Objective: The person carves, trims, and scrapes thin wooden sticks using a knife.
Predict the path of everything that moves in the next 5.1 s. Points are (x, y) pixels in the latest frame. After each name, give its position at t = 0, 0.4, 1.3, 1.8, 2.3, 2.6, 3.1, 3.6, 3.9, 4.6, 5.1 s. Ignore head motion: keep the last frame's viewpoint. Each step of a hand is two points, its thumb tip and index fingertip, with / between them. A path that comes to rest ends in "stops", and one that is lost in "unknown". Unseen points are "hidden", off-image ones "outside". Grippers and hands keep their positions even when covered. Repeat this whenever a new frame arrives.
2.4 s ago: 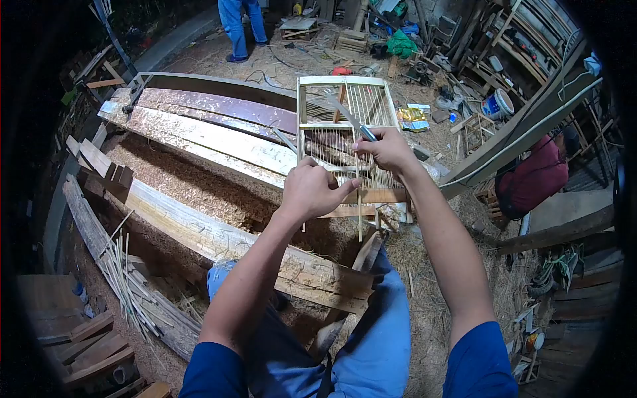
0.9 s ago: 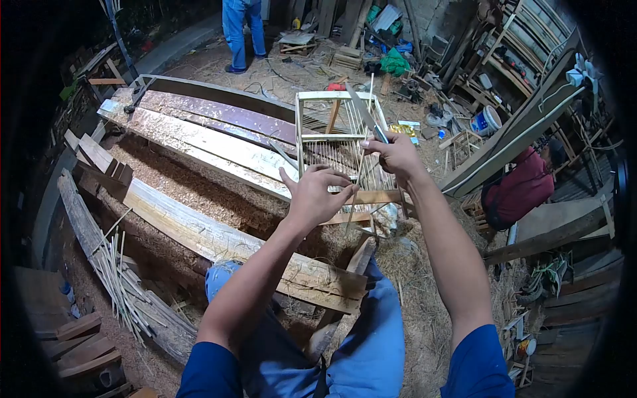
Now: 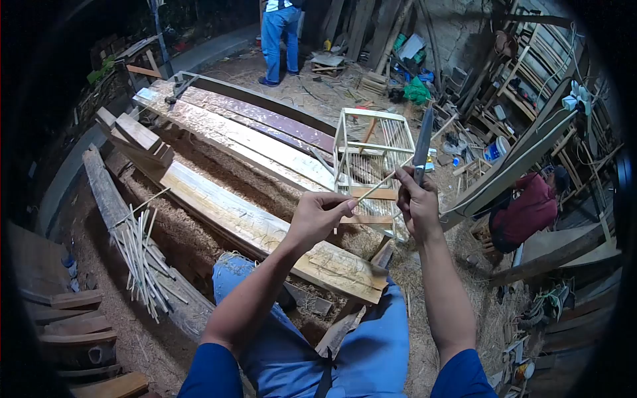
knife with steel blade: (422, 149) (394, 192) (330, 279) (333, 275) stops
long thin wooden stick: (396, 173) (375, 209) (337, 267) (355, 256) stops
left hand: (354, 201)/(355, 203) (326, 243)/(327, 241) (319, 278)/(318, 275) (320, 275)/(323, 267) stops
right hand: (400, 170)/(399, 171) (378, 211)/(373, 214) (333, 291)/(325, 303) (334, 287)/(328, 300) (330, 288)/(327, 302) (330, 287)/(327, 300) (329, 285)/(329, 296) stops

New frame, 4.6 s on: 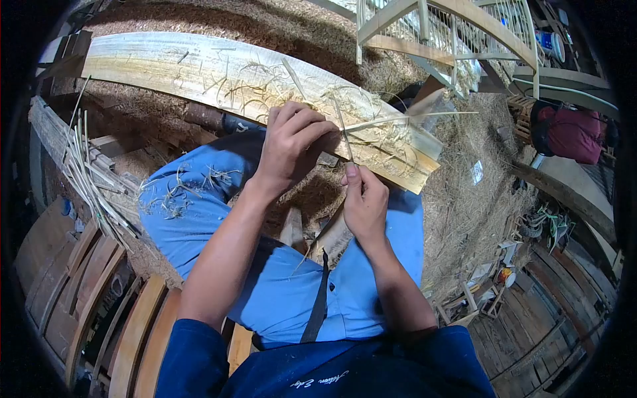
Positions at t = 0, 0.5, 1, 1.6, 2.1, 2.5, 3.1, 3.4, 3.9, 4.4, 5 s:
left hand: (326, 143)/(332, 128) (327, 142)/(333, 128) (327, 143)/(332, 128) (328, 141)/(332, 127) (327, 143)/(332, 127) (328, 143)/(332, 128) (328, 143)/(330, 130) (328, 142)/(329, 129) (327, 141)/(327, 127) (325, 129)/(325, 121) (375, 79)/(378, 42)
right hand: (347, 166)/(348, 180) (349, 164)/(350, 176) (346, 172)/(358, 146) (355, 177)/(355, 140) (354, 175)/(351, 141) stops

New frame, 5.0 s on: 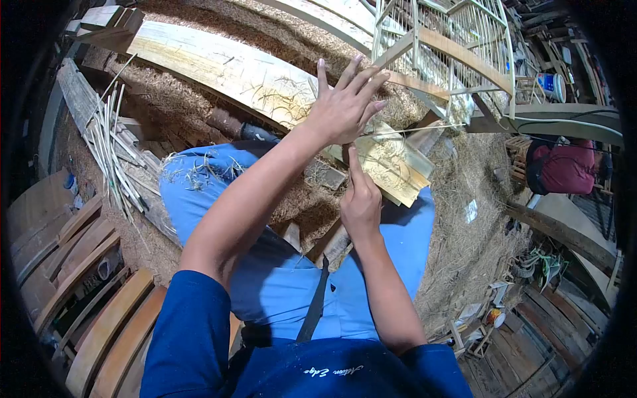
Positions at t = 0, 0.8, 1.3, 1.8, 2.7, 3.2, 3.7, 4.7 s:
knife with steel blade: (346, 149) (346, 141) (347, 138) (349, 137) (345, 126) (349, 135) (350, 136) (350, 140)
long thin wooden stick: (388, 132) (386, 122) (383, 121) (377, 126) (371, 114) (363, 120) (366, 113) (382, 130)
left hand: (380, 102)/(385, 74) (376, 97)/(362, 80) (376, 92)/(361, 80) (332, 110)/(321, 94) (327, 129)/(320, 117) (328, 144)/(322, 138) (325, 140)/(323, 133) (318, 139)/(323, 133)
right hand: (354, 182)/(353, 147) (356, 176)/(354, 139) (356, 175)/(355, 137) (358, 178)/(357, 142) (357, 172)/(353, 135) (359, 175)/(353, 139) (355, 165)/(356, 136) (355, 170)/(355, 144)

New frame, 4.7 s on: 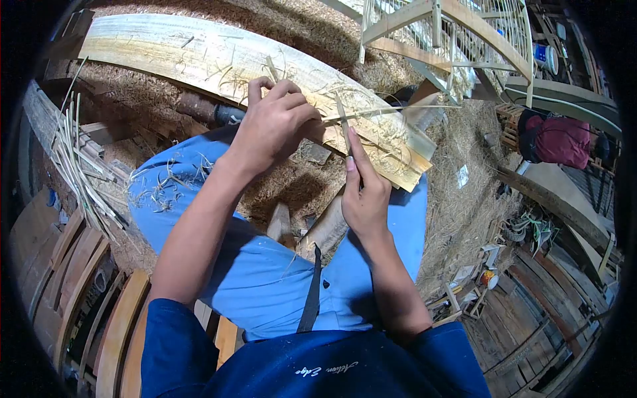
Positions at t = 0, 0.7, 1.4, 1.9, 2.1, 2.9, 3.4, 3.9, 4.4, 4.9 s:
knife with steel blade: (345, 125) (342, 120) (341, 115) (341, 111) (341, 114) (340, 114) (340, 115) (351, 128) (345, 125) (344, 124)
left hand: (306, 126)/(312, 118) (310, 127)/(316, 118) (310, 123)/(315, 118) (309, 122)/(314, 115) (310, 126)/(315, 119) (317, 130)/(316, 123) (321, 128)/(311, 124) (318, 129)/(316, 124) (316, 127)/(318, 121) (322, 125)/(317, 118)
right hand: (353, 162)/(352, 130) (348, 163)/(352, 122) (346, 161)/(348, 115) (345, 158)/(346, 118) (346, 158)/(345, 119) (345, 165)/(346, 116) (343, 166)/(345, 118) (350, 162)/(365, 120) (353, 160)/(352, 131) (349, 159)/(350, 131)

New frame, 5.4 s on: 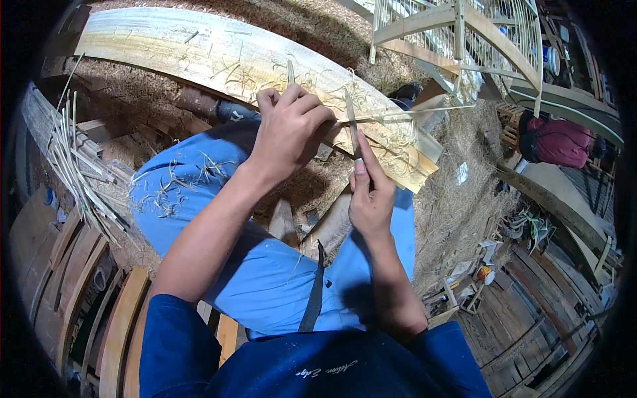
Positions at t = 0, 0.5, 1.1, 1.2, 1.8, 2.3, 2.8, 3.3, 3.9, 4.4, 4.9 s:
knife with steel blade: (353, 127) (352, 118) (350, 109) (352, 122) (352, 124) (353, 126) (353, 123) (371, 118) (356, 120) (356, 116) (355, 114)
long thin wooden stick: (396, 113) (391, 103) (388, 102) (384, 120) (389, 124) (392, 130) (390, 131) (399, 115) (397, 112) (393, 105) (392, 109)
right hand: (360, 162)/(361, 133) (359, 159)/(357, 120) (356, 153)/(355, 115) (360, 150)/(360, 115) (363, 155)/(364, 122) (360, 155)/(365, 121) (359, 153)/(363, 116) (363, 152)/(374, 120) (361, 152)/(358, 152) (362, 137)/(358, 163) (360, 135)/(358, 161)

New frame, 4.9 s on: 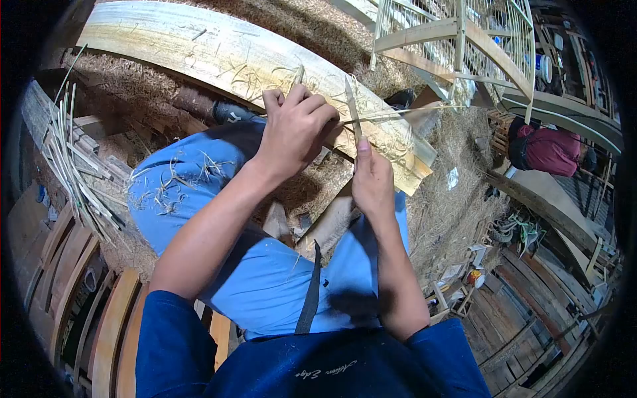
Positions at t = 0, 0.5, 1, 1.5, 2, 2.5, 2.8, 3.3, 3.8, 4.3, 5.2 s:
knife with steel blade: (355, 118) (356, 123) (353, 135) (352, 137) (352, 138) (352, 124) (382, 133) (359, 116) (354, 111) (350, 105) (357, 112)
long thin wooden stick: (392, 114) (395, 118) (387, 135) (386, 136) (384, 137) (389, 118) (399, 116) (401, 110) (398, 107) (382, 115) (397, 123)
right hand: (360, 139)/(356, 164) (357, 140)/(352, 163) (351, 154)/(343, 160) (351, 160)/(341, 170) (347, 166)/(336, 180) (348, 150)/(339, 162) (370, 161)/(379, 143) (365, 155)/(369, 119) (359, 154)/(364, 116) (354, 157)/(359, 110) (359, 149)/(368, 111)

